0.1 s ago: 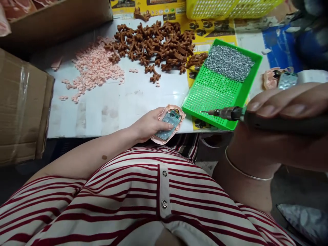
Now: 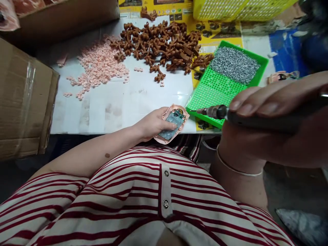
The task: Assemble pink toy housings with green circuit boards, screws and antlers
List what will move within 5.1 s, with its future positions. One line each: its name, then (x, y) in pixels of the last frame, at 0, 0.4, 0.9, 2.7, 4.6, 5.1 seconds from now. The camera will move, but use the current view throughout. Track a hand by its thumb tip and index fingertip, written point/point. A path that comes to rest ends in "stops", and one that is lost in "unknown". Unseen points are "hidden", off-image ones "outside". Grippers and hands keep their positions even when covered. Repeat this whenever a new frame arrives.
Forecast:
pink housing with fitted circuit board: (172, 124) (171, 124) (170, 124) (171, 123) (169, 118) (161, 122)
electric screwdriver: (266, 119) (229, 113) (230, 111) outside (264, 145) (273, 141)
left hand: (181, 129)/(184, 117) (178, 128)/(182, 119) (178, 129)/(183, 117) (181, 127)/(182, 118) (177, 122)/(180, 111) (167, 125)/(172, 112)

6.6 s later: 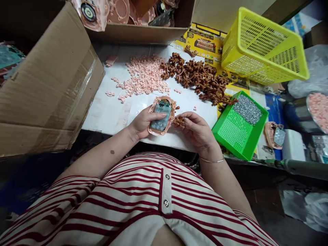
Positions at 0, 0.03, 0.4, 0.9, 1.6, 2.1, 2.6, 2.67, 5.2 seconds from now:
pink housing with fitted circuit board: (161, 115) (161, 115) (165, 121) (166, 124) (165, 125) (168, 129) (168, 130) (168, 130) hidden
brown antler piece: (179, 119) (179, 119) (190, 105) (179, 106) (180, 108) (181, 114) (181, 114) (181, 114) hidden
left hand: (168, 115)/(170, 108) (168, 115)/(170, 108) (173, 123)/(174, 113) (175, 127)/(176, 118) (173, 128)/(176, 121) (176, 136)/(179, 128) (175, 135)/(177, 129) (175, 135)/(176, 129) outside
right hand: (185, 119)/(181, 116) (185, 119)/(180, 117) (191, 112)/(193, 106) (184, 115)/(187, 106) (183, 116)/(184, 111) (179, 112)/(181, 110) (177, 115)/(180, 112) (175, 115)/(179, 112) (179, 123)/(174, 123)

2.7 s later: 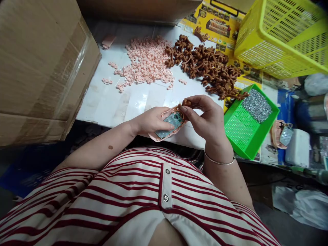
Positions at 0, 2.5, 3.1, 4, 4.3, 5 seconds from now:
pink housing with fitted circuit board: (169, 124) hidden outside stops
pink housing shell: hidden hidden hidden outside outside (136, 50)
right hand: (178, 108)/(183, 105) (181, 117)/(176, 116) (175, 117)/(166, 116) (180, 113)/(169, 113) (179, 114)/(170, 112) (181, 117)/(172, 114)

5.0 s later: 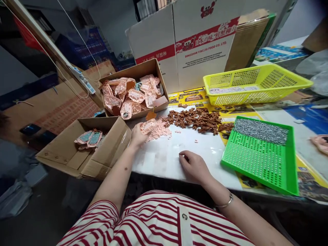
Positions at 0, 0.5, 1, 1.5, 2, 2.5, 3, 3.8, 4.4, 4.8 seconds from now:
pink housing shell: (148, 127) (150, 138) (153, 140) (157, 146) (162, 158) (171, 156) (167, 155) (159, 155) (160, 155) (164, 164)
green circuit board with brown back: (151, 116) hidden hidden hidden (165, 138) (182, 138) (180, 139) (180, 153) (175, 157) (173, 168)
small round black speaker: hidden hidden hidden hidden hidden hidden hidden (186, 162) (188, 150) (175, 155)
left hand: (150, 132)/(144, 124) (150, 142)/(144, 133) (150, 146)/(146, 134) (150, 151)/(150, 136) (157, 165)/(158, 141) (167, 153)/(173, 142) (166, 152)/(172, 145) (160, 152)/(167, 145) (165, 159)/(165, 142) (165, 163)/(176, 155)
right hand: (181, 156)/(178, 156) (169, 139)/(171, 137) (147, 119)/(152, 124) unknown

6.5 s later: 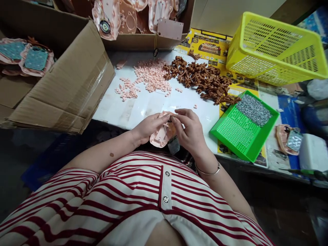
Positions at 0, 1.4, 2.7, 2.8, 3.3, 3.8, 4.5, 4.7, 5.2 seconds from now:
green circuit board with brown back: (174, 146) (185, 116) (181, 123) (180, 123) (179, 124) (175, 131) (167, 131) stops
small round black speaker: (170, 118) (166, 120) (165, 120) (164, 118) stops
left hand: (173, 114)/(175, 118) (176, 127)/(174, 123) (169, 129)/(173, 118) (171, 127)/(174, 119) (170, 125)/(173, 122) (170, 123)/(172, 121) stops
right hand: (172, 119)/(167, 118) (185, 115)/(190, 107) (185, 121)/(187, 117) (184, 121)/(187, 117) (182, 122)/(185, 118) (178, 128)/(179, 126) (169, 131)/(174, 127) stops

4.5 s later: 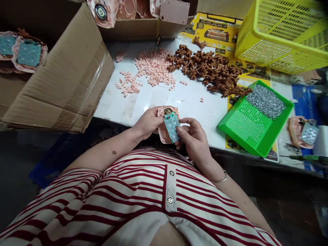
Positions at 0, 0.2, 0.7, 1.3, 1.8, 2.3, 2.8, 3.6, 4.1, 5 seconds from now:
pink housing shell: (167, 126) (168, 125) (168, 125) (168, 125) (168, 126) (166, 126) (169, 124) (169, 121) (169, 120) (189, 123)
green circuit board with brown back: (173, 127) (173, 126) (174, 127) (172, 127) (170, 127) (166, 127) (170, 124) (169, 121) (169, 120) (189, 124)
small round black speaker: (168, 112) (168, 111) (168, 112) (169, 111) (169, 112) (170, 112) (175, 109) (174, 108) (175, 108) (197, 110)
left hand: (175, 118)/(177, 111) (175, 118)/(177, 111) (173, 118)/(176, 111) (175, 121)/(176, 115) (173, 119)/(177, 115) (172, 121)/(177, 114) (175, 124)/(181, 111) (179, 120)/(178, 113) (178, 121)/(178, 113) (199, 126)/(197, 118)
right hand: (176, 127)/(180, 123) (177, 125)/(181, 122) (176, 125)/(179, 122) (174, 124)/(179, 122) (165, 139)/(172, 116) (160, 138)/(169, 117) (163, 136)/(173, 113) (174, 125)/(171, 114) (174, 123)/(171, 113) unknown

